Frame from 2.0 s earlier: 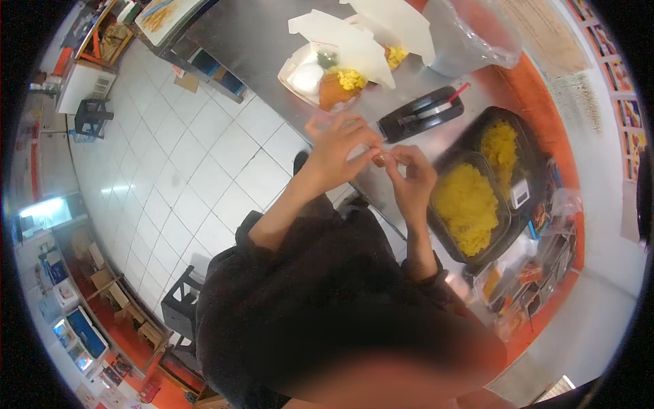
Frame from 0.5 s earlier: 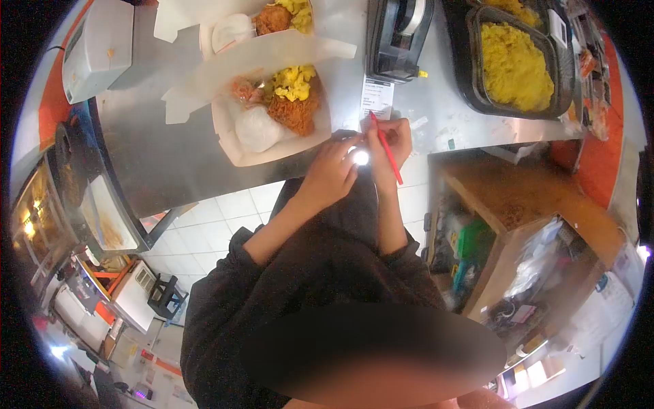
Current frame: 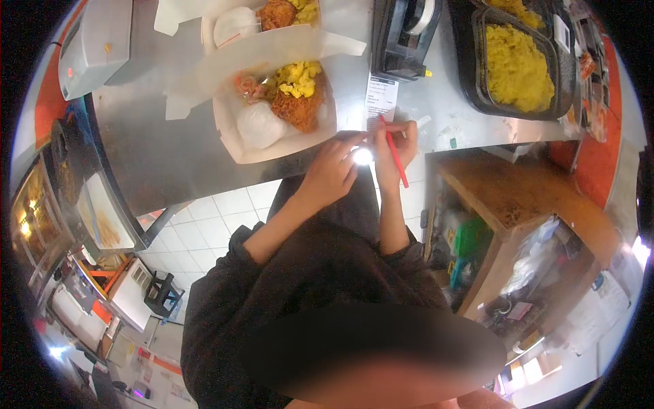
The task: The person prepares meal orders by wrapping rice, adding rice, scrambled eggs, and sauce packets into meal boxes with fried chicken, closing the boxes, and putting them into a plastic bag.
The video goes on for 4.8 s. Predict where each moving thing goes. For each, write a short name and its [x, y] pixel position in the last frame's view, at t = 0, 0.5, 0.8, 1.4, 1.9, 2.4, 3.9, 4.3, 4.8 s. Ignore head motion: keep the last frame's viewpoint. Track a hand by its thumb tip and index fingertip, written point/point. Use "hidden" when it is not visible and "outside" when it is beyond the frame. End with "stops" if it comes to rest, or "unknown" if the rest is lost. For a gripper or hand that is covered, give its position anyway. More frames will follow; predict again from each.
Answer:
red pen: [393, 150] [400, 143] [403, 150] [448, 118] [396, 123] [387, 130] stops
left hand: [353, 166]/[356, 154] [353, 165]/[366, 146] [353, 166]/[365, 146] [328, 212]/[333, 193] [216, 199]/[216, 170] [243, 136]/[205, 121] [274, 156]/[275, 114] [282, 150]/[285, 111] [279, 144]/[283, 107]
right hand: [379, 124]/[387, 132] [380, 127]/[389, 131] [384, 131]/[392, 135] [437, 95]/[436, 96] [409, 88]/[413, 94] [310, 102]/[319, 76] [317, 138]/[285, 123] [421, 58]/[410, 60] [333, 133]/[327, 131]

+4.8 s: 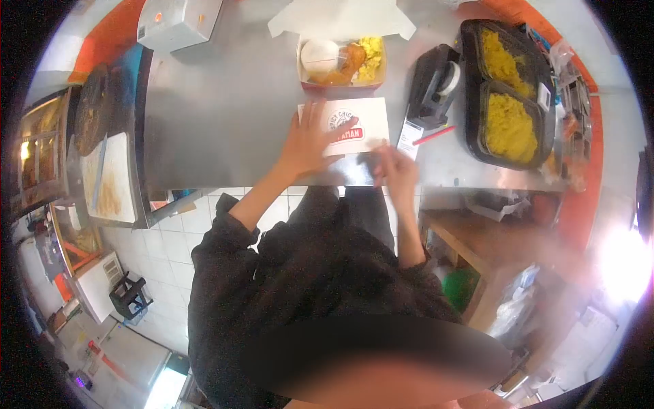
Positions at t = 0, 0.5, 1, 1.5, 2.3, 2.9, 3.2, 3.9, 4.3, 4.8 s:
meal box with chicken, rice and egg: [342, 62] [342, 62] [328, 64] [341, 122] [345, 124] [344, 125] [349, 119] [356, 124] stops
left hand: [339, 149]/[356, 120] [336, 144]/[350, 112] [282, 64]/[279, 69] [258, 80]/[229, 65] [300, 121]/[289, 103] [312, 123]/[313, 91] [326, 153]/[346, 105] [343, 154]/[367, 118] stops
right hand: [385, 149]/[378, 148] [355, 155]/[353, 133] [379, 73]/[382, 54] [351, 155]/[356, 132] [393, 108]/[393, 107] [373, 145]/[381, 98] [380, 143]/[366, 112] [450, 108]/[438, 111] [421, 142]/[414, 144] [357, 164]/[359, 139]

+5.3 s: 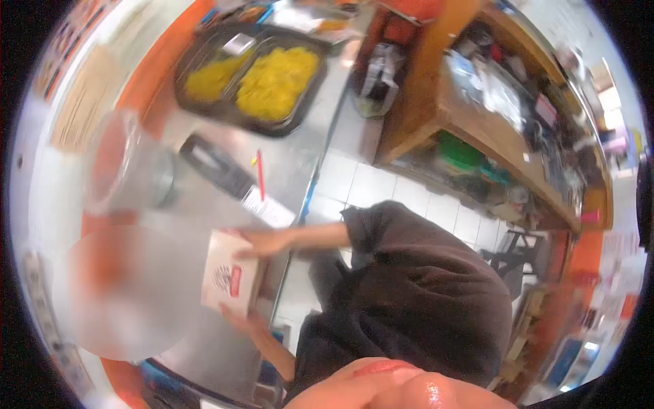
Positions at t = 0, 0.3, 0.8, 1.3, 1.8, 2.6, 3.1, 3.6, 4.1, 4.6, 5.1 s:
meal box with chicken, rice and egg: hidden [301, 248] hidden hidden hidden [479, 127] stops
meal box with chicken, rice and egg: [230, 273] [323, 223] [489, 129] [494, 114] stops
clear plastic carrier bag: hidden hidden hidden [506, 98] [510, 103] [552, 154] [549, 156] [549, 149] [546, 150] [548, 149] [544, 145]
left hand: [231, 306]/[221, 298] [303, 261]/[288, 254] [483, 126]/[471, 125] [490, 109]/[477, 105] [522, 108]/[521, 98] [563, 145]/[560, 146] [561, 141]/[559, 141] [562, 143]/[558, 148] [557, 141]/[553, 147] [565, 137]/[560, 142] [562, 135]/[559, 140]
right hand: [238, 259]/[224, 233] [362, 203]/[347, 179] [509, 134]/[498, 135] [512, 105]/[513, 99] [532, 102]/[531, 103] [568, 120]/[564, 119] [567, 143]/[562, 143] [569, 145]/[566, 143] [564, 145]/[564, 146] [564, 145]/[563, 145] [561, 134]/[557, 135]

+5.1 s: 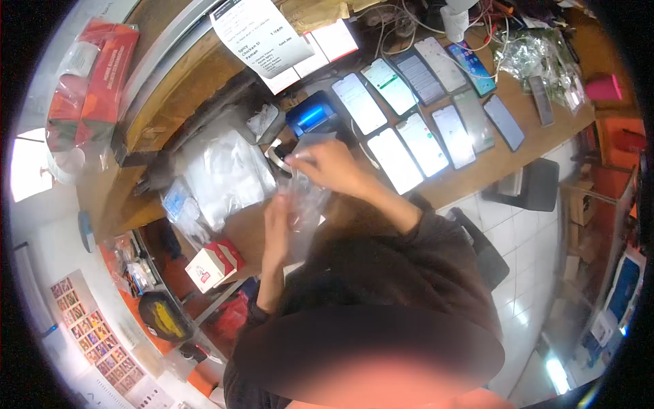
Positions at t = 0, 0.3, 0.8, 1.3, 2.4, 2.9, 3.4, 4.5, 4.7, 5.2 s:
clear plastic carrier bag: [307, 194] [316, 200] [328, 193] [324, 193] [301, 212] [287, 233] [261, 227] [266, 319] [258, 301] [272, 310]
left hand: [281, 193]/[296, 197] [310, 218]/[310, 205] [336, 238]/[341, 233] [327, 232]/[319, 229] [244, 254]/[239, 254] [236, 274]/[236, 275] [214, 285]/[207, 276] [214, 362]/[219, 367] [223, 346]/[222, 344] [240, 351]/[237, 347]
right hand: [290, 169]/[297, 164] [333, 84]/[337, 73] [350, 55]/[341, 30] [352, 58]/[343, 40] [345, 226]/[342, 220] [315, 234]/[306, 217] [306, 254]/[306, 247] [276, 318]/[276, 302] [272, 308]/[269, 299] [284, 304]/[274, 293]

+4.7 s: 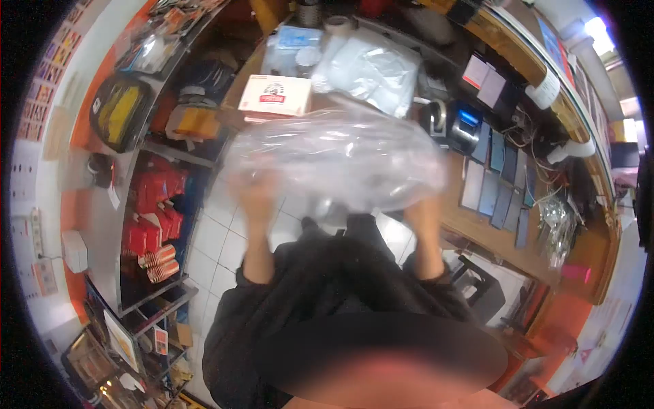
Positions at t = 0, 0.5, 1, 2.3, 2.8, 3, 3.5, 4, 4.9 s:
clear plastic carrier bag: [335, 164] [286, 196] [308, 237] [375, 172] [370, 162] [369, 165] [370, 156] [377, 143] [377, 142]
left hand: [239, 162]/[235, 160] [224, 196]/[223, 189] [255, 239]/[260, 237] [342, 142]/[348, 147] [355, 145]/[360, 143] [340, 148]/[346, 151] [365, 158]/[382, 122] [386, 64]/[389, 58] [392, 65]/[389, 66]
right hand: [420, 168]/[425, 160] [335, 194]/[335, 176] [349, 229]/[342, 230] [427, 167]/[417, 168] [397, 161]/[402, 144] [384, 176]/[390, 144] [382, 174]/[384, 141] [389, 135]/[394, 128] [407, 76]/[407, 76]

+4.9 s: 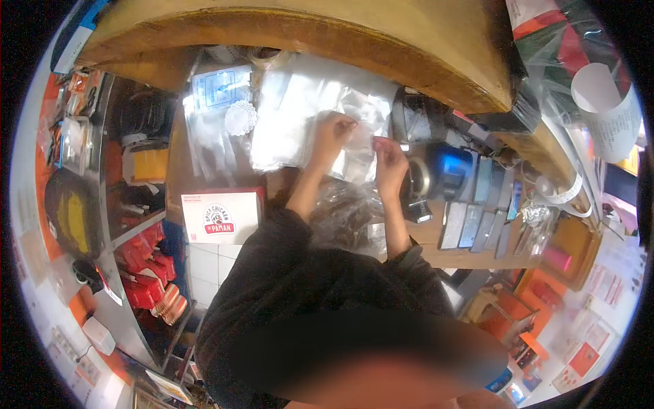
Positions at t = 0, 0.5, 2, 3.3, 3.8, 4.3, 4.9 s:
meal box with chicken, rice and egg: [221, 217] [221, 217] [221, 220] [358, 237] [353, 250] [352, 240] [366, 314]
clear plastic carrier bag: [347, 217] [347, 217] [347, 217] [354, 228] [349, 238] [349, 235] [374, 303]
thin clear plastic gloves: [358, 128] [332, 123] [335, 249] hidden hidden hidden hidden
left hand: [357, 127]/[353, 125] [309, 112]/[308, 107] [184, 224]/[176, 209] [316, 215]/[314, 211] [311, 238]/[306, 224] [312, 256]/[311, 236] [319, 304]/[331, 296]
right hand: [380, 144]/[379, 139] [359, 142]/[357, 125] [258, 230]/[269, 213] [401, 231]/[398, 225] [392, 239]/[396, 233] [379, 247]/[386, 236] [429, 311]/[428, 304]

